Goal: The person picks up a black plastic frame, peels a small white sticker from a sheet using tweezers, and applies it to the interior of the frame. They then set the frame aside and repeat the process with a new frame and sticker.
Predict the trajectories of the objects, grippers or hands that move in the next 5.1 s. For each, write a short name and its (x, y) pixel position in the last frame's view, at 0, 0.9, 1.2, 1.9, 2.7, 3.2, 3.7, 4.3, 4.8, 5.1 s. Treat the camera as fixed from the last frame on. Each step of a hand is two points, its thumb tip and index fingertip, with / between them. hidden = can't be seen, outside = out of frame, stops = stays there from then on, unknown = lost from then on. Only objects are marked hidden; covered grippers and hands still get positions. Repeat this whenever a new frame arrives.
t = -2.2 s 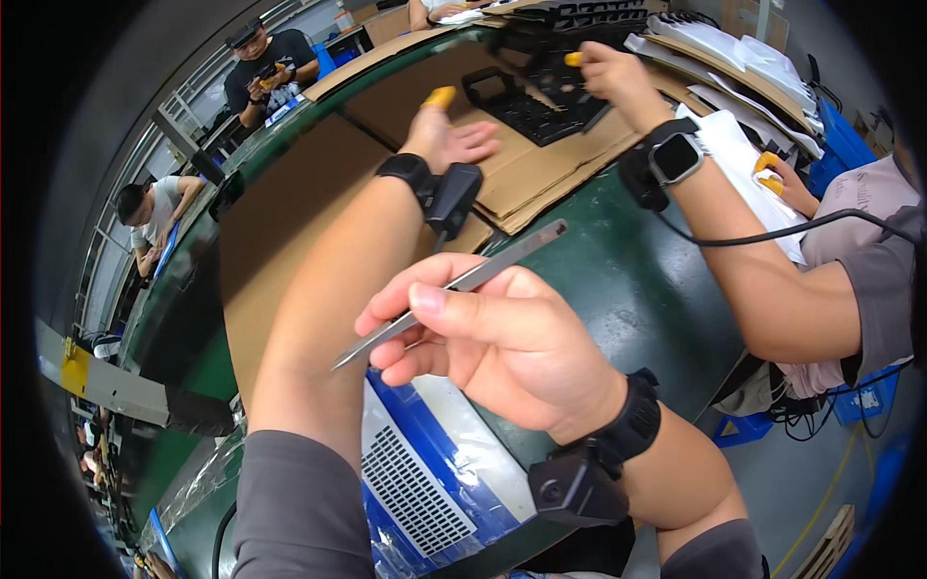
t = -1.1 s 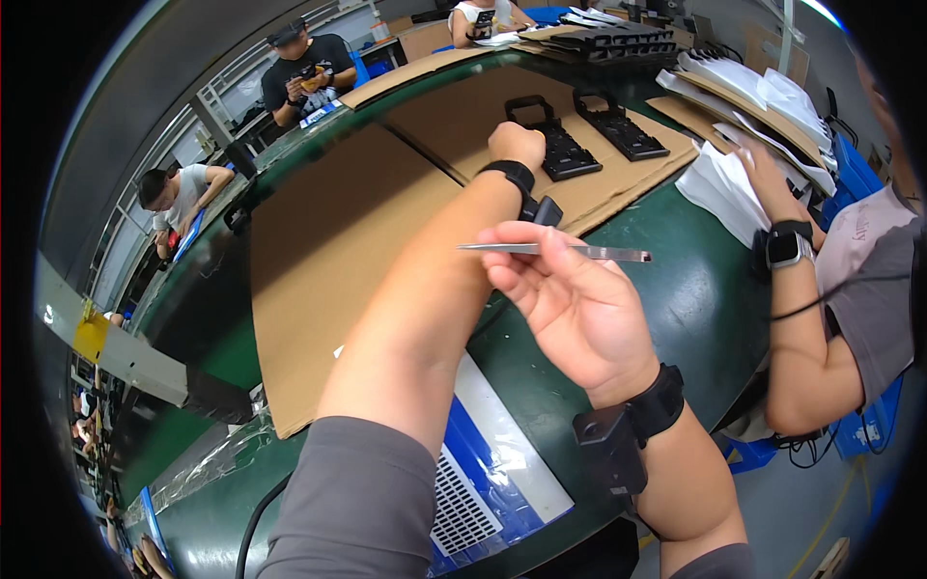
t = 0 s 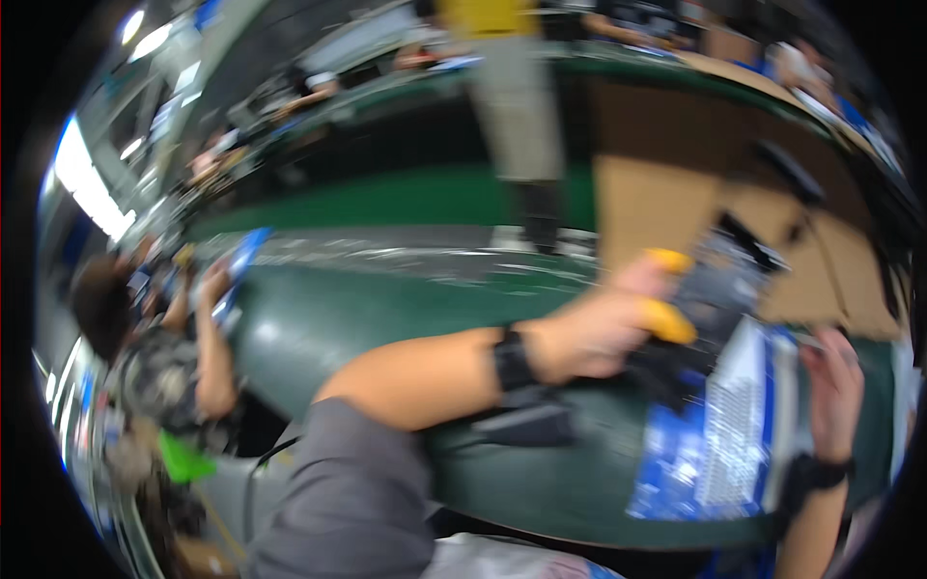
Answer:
metal tweezers: (811, 342) (835, 305) (790, 352) (777, 357) (775, 358) (777, 358) (774, 358) (772, 358) (789, 346) (752, 387)
black plastic frame: (724, 282) (604, 250) (525, 215) (541, 233) (554, 232) (558, 233) (560, 231) (570, 250) (571, 263) (653, 264)
left hand: (679, 335)/(699, 267) (673, 309)/(684, 248) (665, 236)/(657, 208) (655, 234)/(663, 225) (661, 244)/(667, 232) (662, 245)/(669, 233) (665, 244)/(671, 232) (670, 239)/(675, 235) (598, 218)/(615, 210) (619, 223)/(643, 211)
right hand: (829, 347)/(821, 334) (841, 311)/(828, 285) (783, 348)/(774, 330) (770, 348)/(761, 341) stops

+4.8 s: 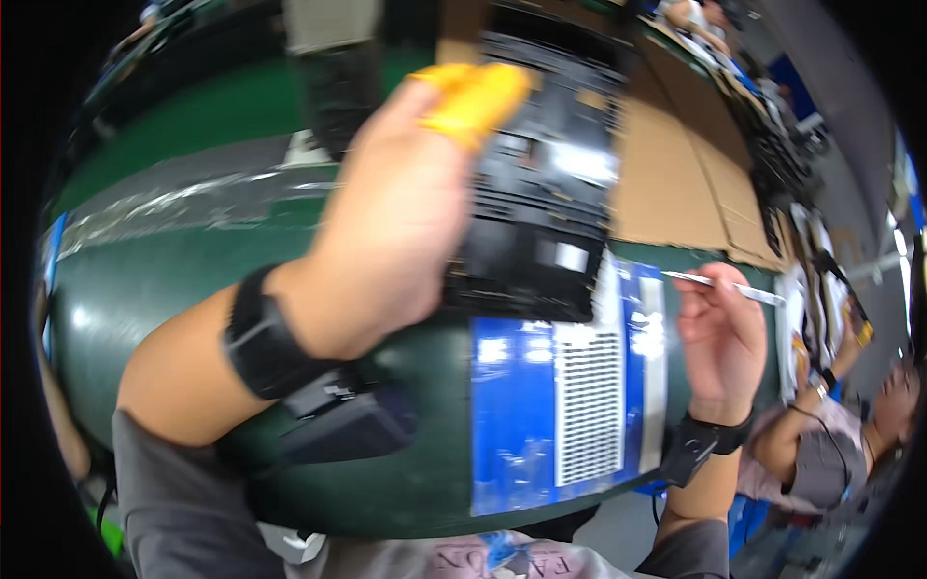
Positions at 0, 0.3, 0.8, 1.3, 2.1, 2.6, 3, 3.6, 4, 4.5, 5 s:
metal tweezers: (724, 287) (682, 332) (668, 325) (750, 327) (691, 339) (687, 334) (783, 308) (670, 329) (718, 336) (701, 317) hidden
black plastic frame: (547, 138) (548, 149) (566, 181) (582, 214) (598, 233) (595, 234) (609, 182) (554, 142) (556, 172) (603, 243) (600, 248)
left hand: (488, 84)/(509, 80) (533, 94)/(561, 87) unknown
right hand: (729, 279)/(710, 267) (661, 333)/(663, 309) (634, 330)/(638, 310) (746, 320)/(741, 285) (661, 344)/(662, 308) (648, 340)/(651, 303) (781, 311)/(770, 288) (635, 332)/(635, 317) (685, 342)/(687, 319) (668, 320)/(674, 284) unknown

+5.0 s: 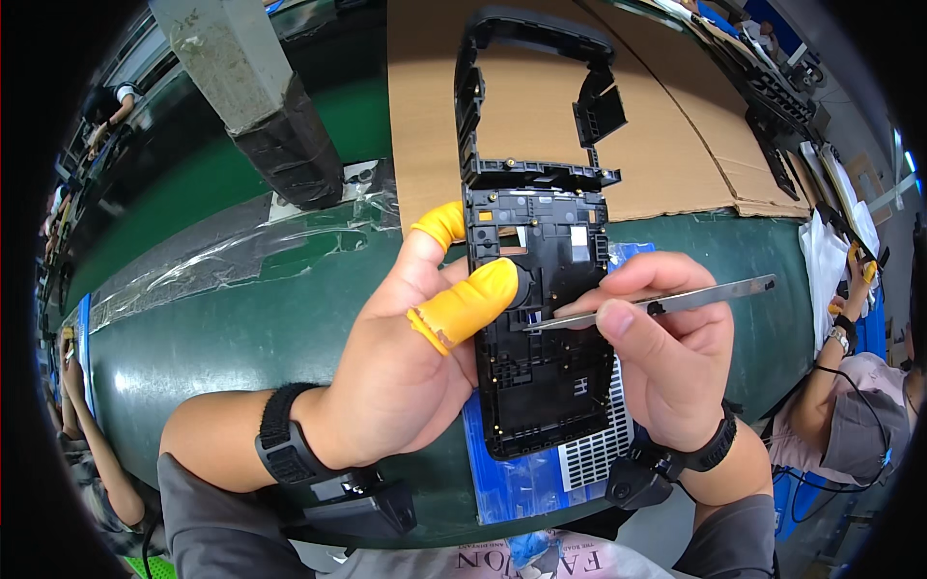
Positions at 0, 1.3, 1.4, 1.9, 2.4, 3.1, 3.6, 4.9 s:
metal tweezers: hidden (737, 259) (749, 264) (724, 275) (758, 282) (825, 273) (837, 256) (676, 298)
black plastic frame: (537, 249) (155, 130) (155, 130) (155, 130) (155, 130) hidden hidden hidden
black plastic frame: hidden (726, 127) (726, 127) (726, 127) (726, 127) (726, 127) (737, 128) (469, 173)
left hand: (504, 263)/(515, 210) (197, 146)/(201, 135) (202, 151)/(191, 141) unknown

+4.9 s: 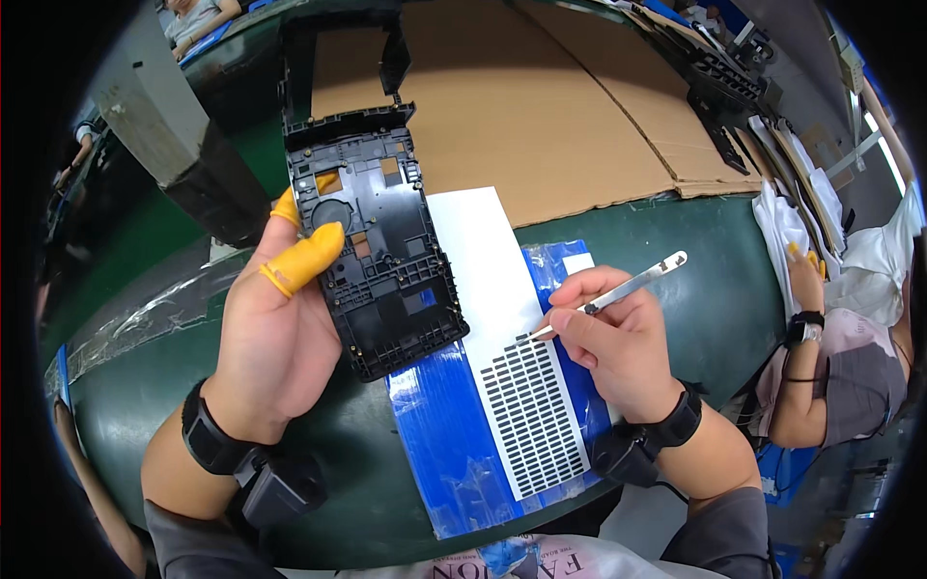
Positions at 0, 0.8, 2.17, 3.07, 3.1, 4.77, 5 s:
metal tweezers: (608, 297) (632, 308) (591, 303) (601, 316) (612, 313) (582, 298) (656, 256)
black plastic frame: (362, 203) (414, 236) (427, 247) (378, 217) (381, 223) (445, 275) (374, 358)
left hand: (325, 220)/(352, 169) (410, 280)/(402, 211) (448, 371)/(414, 231) (324, 236)/(355, 176) (330, 239)/(359, 179) (424, 342)/(422, 254) (370, 445)/(360, 328)
right hand: (561, 319)/(558, 299) (614, 313)/(613, 283) (574, 307)/(567, 281) (565, 332)/(558, 312) (570, 332)/(563, 312) (566, 301)/(553, 272) (651, 248)/(637, 223)

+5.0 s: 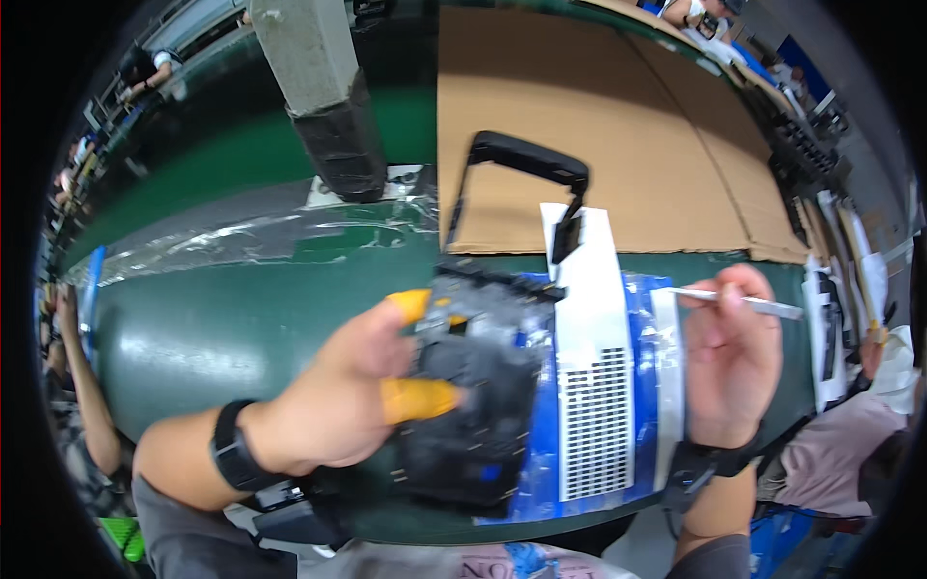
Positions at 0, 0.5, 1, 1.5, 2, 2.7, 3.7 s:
metal tweezers: (736, 301) (717, 297) (715, 294) (843, 319) (837, 315) (752, 291) (679, 338)
black plastic frame: (488, 333) (221, 161) (280, 141) hidden hidden hidden hidden
black plastic frame: (789, 203) (789, 203) (789, 203) (789, 203) (793, 210) (617, 167) (495, 191)
left hand: (460, 411)/(475, 304) (199, 149)/(217, 146) (242, 234)/(255, 223) (769, 216)/(769, 202) (792, 244)/(789, 237) (596, 243)/(615, 219) (474, 135)/(511, 154)
right hand: (734, 293)/(726, 271) (710, 294)/(701, 277) (683, 295)/(672, 273) (849, 305)/(846, 284) (842, 303)/(843, 286) (746, 274)/(723, 276) (640, 344)/(644, 336)

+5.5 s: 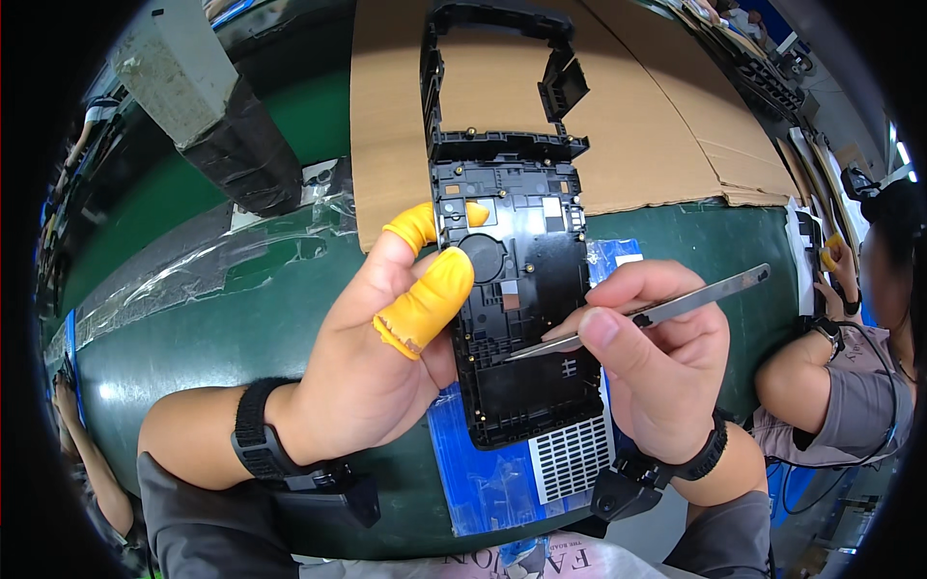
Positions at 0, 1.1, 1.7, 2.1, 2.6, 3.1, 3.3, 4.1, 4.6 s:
metal tweezers: (640, 317) (670, 308) (675, 292) (651, 301) (654, 302) (664, 294) (651, 281) (760, 225) (731, 236)
black plastic frame: (510, 232) (482, 172) (509, 237) (520, 255) (526, 256) (533, 262) (566, 279) (196, 396) (168, 150)
left hand: (449, 241)/(484, 205) (387, 181)/(420, 125) (468, 253)/(477, 194) (488, 286)/(487, 219) (491, 292)/(483, 225) (490, 287)/(490, 220) (501, 281)/(506, 221) (156, 421)/(162, 359) (152, 164)/(160, 158)
right hand: (589, 333)/(595, 292) (633, 309)/(633, 292) (643, 281)/(647, 235) (615, 294)/(621, 256) (601, 306)/(616, 263) (626, 283)/(632, 250) (614, 271)/(620, 242) (782, 214)/(771, 191) (716, 218)/(709, 202)

